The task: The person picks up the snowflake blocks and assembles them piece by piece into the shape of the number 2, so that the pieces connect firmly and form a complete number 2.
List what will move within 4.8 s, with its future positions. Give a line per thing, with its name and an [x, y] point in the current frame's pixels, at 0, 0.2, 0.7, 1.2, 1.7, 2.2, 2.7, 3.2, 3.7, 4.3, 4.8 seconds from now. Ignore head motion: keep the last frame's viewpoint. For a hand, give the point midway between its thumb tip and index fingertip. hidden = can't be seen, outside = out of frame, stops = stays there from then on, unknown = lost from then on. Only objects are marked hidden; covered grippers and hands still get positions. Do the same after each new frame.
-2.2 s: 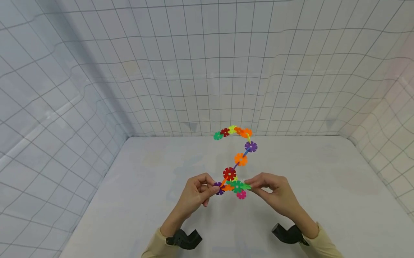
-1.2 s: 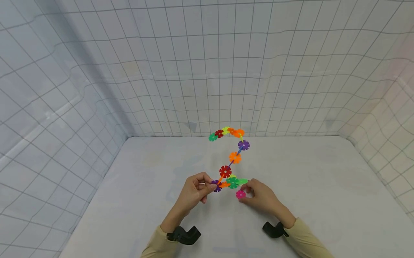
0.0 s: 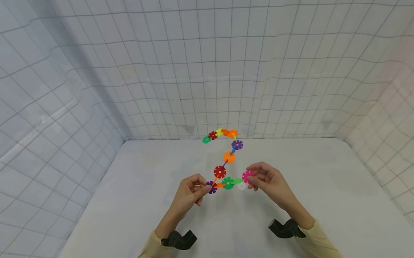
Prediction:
pink snowflake block: [248, 177] [249, 178] [249, 179] [250, 181] [250, 182] [249, 183] stops
right hand: [242, 175] [242, 176] [241, 178] [242, 179] [243, 181] [245, 182] stops

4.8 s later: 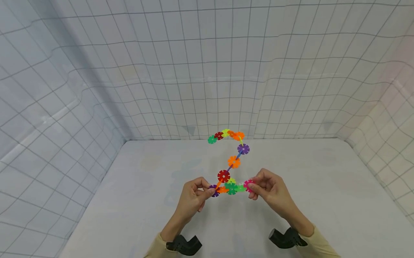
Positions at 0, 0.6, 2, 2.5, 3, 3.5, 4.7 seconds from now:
multicolored snowflake block number 2 assembly: [234, 162] [231, 160] [230, 159] [228, 158] [229, 156] [231, 154] [219, 159]
pink snowflake block: [249, 186] [248, 185] [245, 181] [244, 180] [244, 179] [247, 177] [234, 183]
right hand: [245, 185] [244, 185] [238, 186] [236, 190] [238, 179] [241, 176] [233, 179]

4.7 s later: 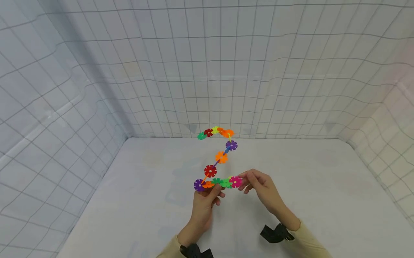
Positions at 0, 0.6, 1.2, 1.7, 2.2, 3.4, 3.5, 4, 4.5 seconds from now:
white snowflake block: [244, 187] [244, 187] [244, 187] [246, 191] [251, 179] [246, 186] [246, 187] stops
right hand: [235, 177] [236, 189] [238, 191] [239, 190] [245, 177] [241, 190] stops

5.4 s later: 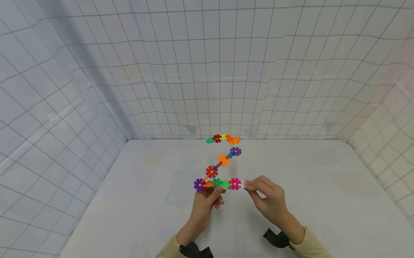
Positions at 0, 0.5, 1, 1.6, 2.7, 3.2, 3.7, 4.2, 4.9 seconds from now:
multicolored snowflake block number 2 assembly: [224, 161] [216, 166] [211, 163] [210, 162] [212, 163] [215, 163] [215, 165] [215, 164] [205, 159]
pink snowflake block: [235, 183] [228, 188] [222, 184] [222, 183] [221, 183] [224, 186] [225, 187] [224, 186] [215, 179]
white snowflake block: [244, 185] [236, 190] [231, 186] [231, 184] [231, 185] [234, 188] [234, 190] [233, 189] [223, 179]
yellow snowflake block: [232, 180] [232, 180] [232, 180] [239, 183] [244, 188] [244, 190] [243, 191] [240, 190] [231, 180]
left hand: [216, 186] [221, 189] [215, 186] [214, 185] [216, 187] [218, 187] [218, 189] [218, 188] [209, 181]
right hand: [239, 189] [231, 193] [231, 180] [229, 185] [238, 186] [237, 187] [238, 191] [236, 188] [225, 185]

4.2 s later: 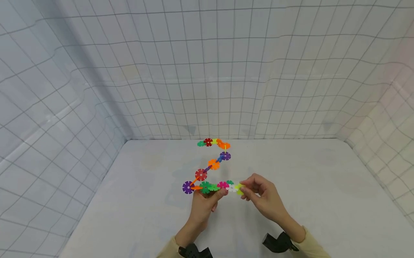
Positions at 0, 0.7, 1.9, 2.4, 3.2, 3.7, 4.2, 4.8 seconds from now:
multicolored snowflake block number 2 assembly: [213, 164] [204, 159] [203, 159] [207, 160] [208, 161] stops
pink snowflake block: [223, 186] [214, 178] [213, 179] [215, 180] [217, 182] stops
white snowflake block: [232, 188] [222, 179] [222, 179] [224, 181] [226, 184] [226, 185] [226, 185] [229, 183]
yellow snowflake block: [239, 189] [231, 179] [230, 179] [233, 181] [235, 185] [235, 186] [235, 186] [237, 183]
teal green snowflake block: [230, 183] [230, 183] [245, 183] [244, 182] [244, 186] [243, 187] [242, 187] [244, 184]
left hand: [217, 187] [208, 181] [209, 182] [211, 183] [212, 185] [211, 187] [211, 188] [215, 186]
right hand: [235, 187] [224, 185] [239, 184] [239, 187] [240, 191] [239, 192] [238, 192] [241, 189]

